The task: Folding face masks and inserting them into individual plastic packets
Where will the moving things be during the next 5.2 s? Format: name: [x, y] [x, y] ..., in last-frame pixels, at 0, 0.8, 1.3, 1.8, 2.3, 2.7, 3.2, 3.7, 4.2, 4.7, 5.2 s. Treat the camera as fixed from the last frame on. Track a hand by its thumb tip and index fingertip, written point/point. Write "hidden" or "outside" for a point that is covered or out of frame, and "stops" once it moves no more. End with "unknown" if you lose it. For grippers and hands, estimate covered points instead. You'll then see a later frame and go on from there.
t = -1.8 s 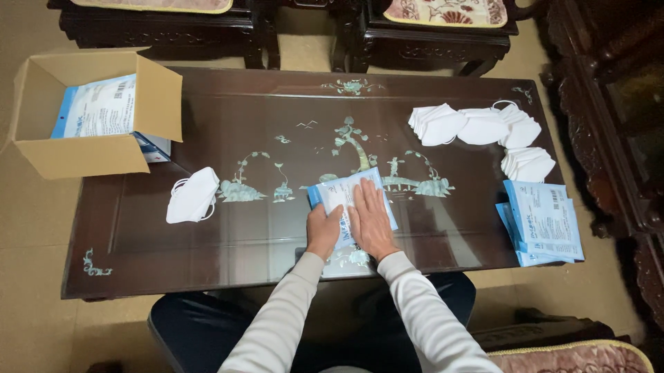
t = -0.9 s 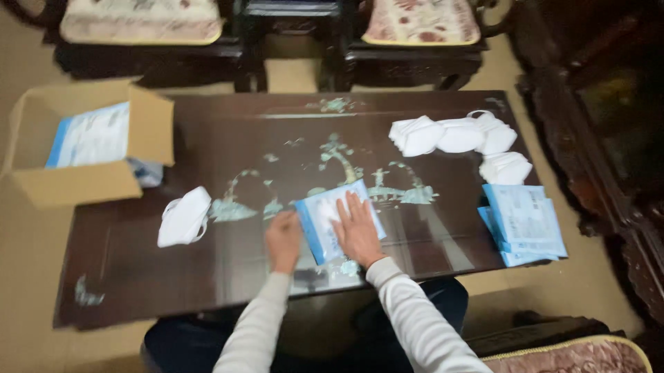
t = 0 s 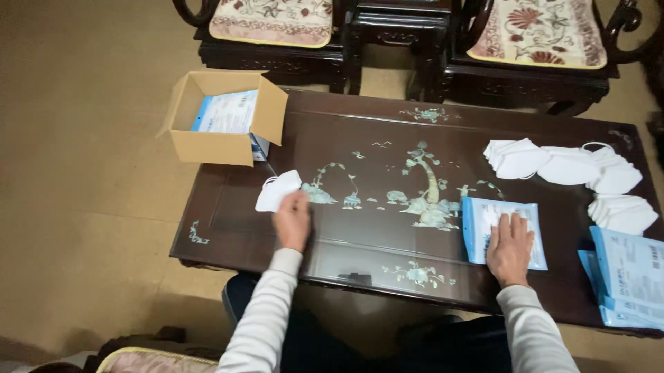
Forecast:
blue and white plastic packet: [504, 234] [502, 232] [502, 231] [502, 231] [502, 231] [502, 231] [502, 231] [502, 230] [504, 232] [432, 223] [411, 225]
white face mask: [278, 191] [283, 189] [359, 201] [388, 209] [389, 205] [388, 210] [384, 223] [386, 222] [387, 224] [396, 227] [387, 226]
left hand: [305, 197]/[302, 194] [281, 205]/[267, 199] [348, 209]/[341, 209] [383, 214]/[380, 217] [384, 217]/[383, 220] [384, 222]/[383, 220] [368, 203]/[380, 206] [388, 214]/[384, 215] [387, 216]/[385, 215] [397, 224]/[393, 225] [396, 206]/[399, 215]
right hand: [493, 227]/[503, 213] [493, 225]/[502, 213] [448, 211]/[442, 207] [393, 217]/[392, 221] [393, 217]/[392, 220] [397, 222]/[394, 220] [398, 219]/[401, 214] [473, 223]/[489, 215] [480, 231]/[483, 230] [414, 229]/[416, 230] [418, 222]/[429, 203]

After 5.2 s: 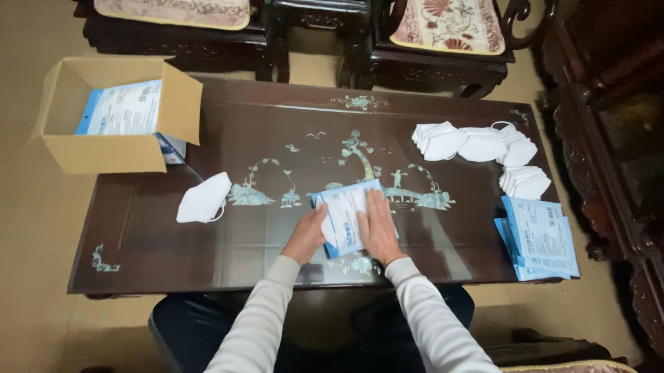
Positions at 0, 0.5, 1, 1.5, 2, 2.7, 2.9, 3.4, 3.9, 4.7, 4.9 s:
blue and white plastic packet: [353, 218] [356, 214] [355, 215] [357, 218] [437, 209] stops
white face mask: [203, 199] [203, 199] [203, 199] [203, 199] [203, 199] [209, 194] [209, 194] [293, 203] [322, 200] [325, 223] [324, 223]
left hand: [335, 200]/[340, 208] [351, 217]/[342, 221] [349, 211]/[345, 213] [303, 210]/[300, 206] [303, 212]/[301, 205] [207, 210]/[187, 204] [206, 210]/[188, 205] [274, 201]/[269, 207] [321, 208]/[319, 211] [319, 221]/[320, 214] [312, 209]/[316, 205]
right hand: [360, 212]/[368, 192] [356, 217]/[362, 194] [353, 218]/[358, 195] [352, 216]/[360, 195] [431, 207]/[439, 192] [428, 203]/[437, 190] [428, 203]/[438, 190] [387, 193]/[377, 190] [330, 210]/[330, 213] [339, 211]/[334, 208] [336, 215]/[335, 207]

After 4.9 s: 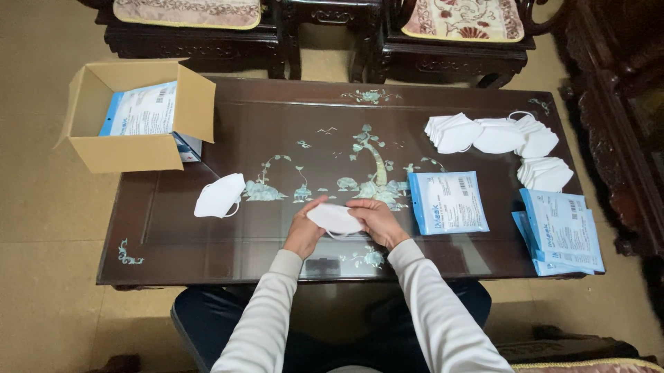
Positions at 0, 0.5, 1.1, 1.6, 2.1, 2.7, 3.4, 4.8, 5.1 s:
blue and white plastic packet: [449, 203] [449, 203] [449, 202] [380, 206] [358, 212] [360, 210] [360, 213] [451, 208] [451, 208]
white face mask: [335, 218] [332, 205] [333, 208] [349, 212] [334, 215] hidden hidden hidden hidden
left hand: [323, 204]/[327, 200] [330, 204]/[328, 202] [331, 204]/[329, 201] [347, 212]/[345, 212] [341, 198]/[343, 203] [355, 210]/[348, 209] [351, 206]/[347, 206] [220, 205]/[204, 195] [222, 207]/[201, 194]
right hand: [348, 210]/[346, 202] [401, 191]/[405, 185] [427, 201]/[430, 201] [366, 211]/[368, 212] [361, 208]/[368, 187] [357, 214]/[362, 191] [355, 215]/[359, 191] [438, 205]/[448, 190] [438, 204]/[447, 191]

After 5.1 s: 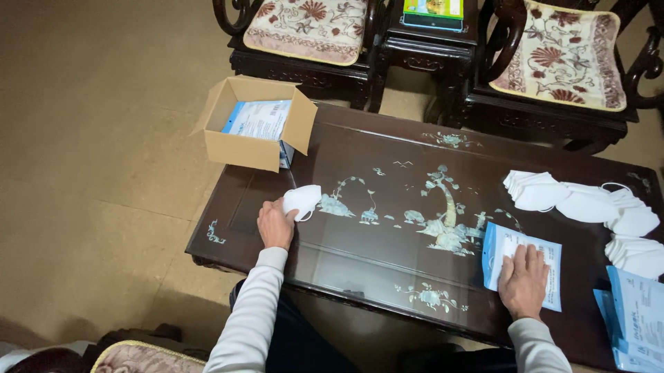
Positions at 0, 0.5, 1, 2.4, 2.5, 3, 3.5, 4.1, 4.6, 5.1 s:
blue and white plastic packet: [522, 266] [522, 264] [521, 264] [521, 264] [521, 264] [521, 265] [519, 263] [451, 248] [422, 249] [423, 248]
white face mask: [302, 200] [306, 194] [399, 234] [395, 237] [396, 234] [394, 237] [393, 237] [414, 248] [399, 248] hidden
left hand: [296, 212]/[281, 197] [298, 200]/[293, 197] [383, 231]/[382, 230] [374, 219]/[390, 225] [379, 218]/[392, 226] [393, 232]/[390, 229] [393, 232]/[390, 229] [413, 247]/[409, 246] [402, 228]/[401, 237] [417, 250]/[404, 250]
right hand: [508, 259]/[520, 248] [506, 258]/[522, 245] [419, 236]/[417, 233] [405, 237]/[408, 234] [407, 235]/[411, 232] [488, 245]/[502, 241] [488, 256]/[497, 257] [437, 249]/[440, 251] [429, 245]/[441, 228] [423, 251]/[434, 228]

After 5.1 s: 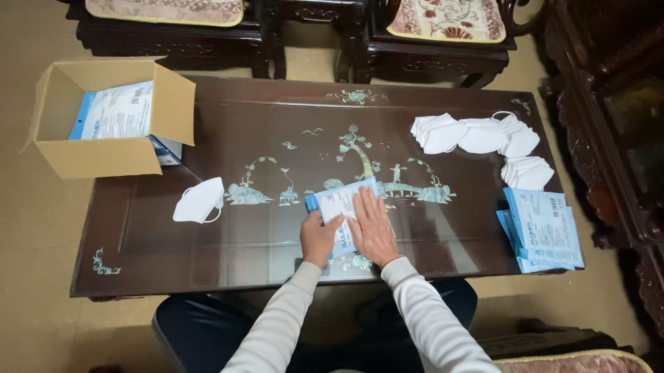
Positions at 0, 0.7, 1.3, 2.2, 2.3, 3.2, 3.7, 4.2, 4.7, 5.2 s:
blue and white plastic packet: [349, 216] [348, 216] [352, 218] [438, 207] stops
white face mask: [198, 201] [198, 201] [198, 201] [202, 196] [202, 199] [324, 201] [322, 201] [321, 207] [318, 213] [318, 214]
left hand: [343, 220]/[331, 222] [340, 213]/[334, 212] [307, 213]/[300, 208] [199, 208]/[177, 199] [198, 212]/[172, 201] [317, 208]/[316, 210] [319, 212]/[318, 213] [319, 217]/[320, 214] [307, 206]/[315, 205] [317, 210]/[313, 209]
right hand: [348, 220]/[354, 194] [347, 221]/[351, 195] [346, 221]/[355, 196] [432, 207]/[444, 190] [431, 207]/[444, 189] [329, 203]/[329, 211] [325, 215]/[324, 217] [327, 216]/[328, 217] [333, 209]/[337, 204] [406, 206]/[423, 196]

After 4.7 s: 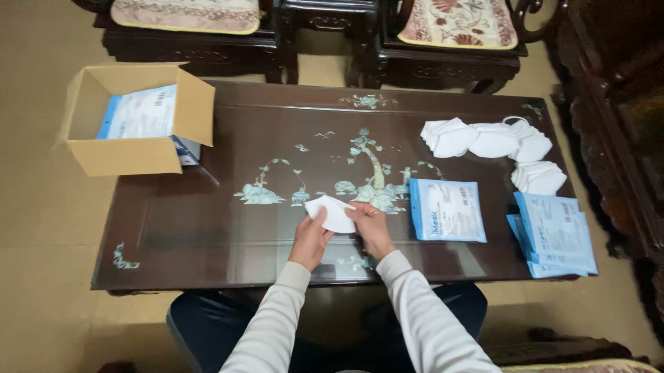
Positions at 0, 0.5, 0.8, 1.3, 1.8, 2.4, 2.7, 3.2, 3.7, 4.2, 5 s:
blue and white plastic packet: [447, 210] [448, 210] [448, 210] [394, 210] [356, 218] [360, 217] [360, 216] [359, 215] [361, 213] [106, 87] [136, 114]
white face mask: [331, 213] [331, 214] [331, 214] [352, 222] [329, 219] hidden hidden hidden hidden hidden hidden
left hand: [321, 205]/[328, 205] [330, 210]/[326, 209] [330, 209]/[327, 209] [351, 217]/[348, 216] [323, 201]/[332, 209] [365, 212]/[355, 215] [359, 209]/[352, 210] [361, 205]/[347, 208] [340, 213]/[329, 218] [74, 95]/[73, 94] [156, 139]/[165, 127]
right hand: [346, 209]/[349, 205] [417, 207]/[434, 198] [420, 212]/[431, 208] [384, 217]/[386, 218] [356, 216]/[364, 202] [361, 220]/[370, 195] [360, 220]/[367, 196] [361, 219]/[363, 196] [380, 212]/[392, 193] [396, 220]/[413, 200] [393, 215]/[405, 194]

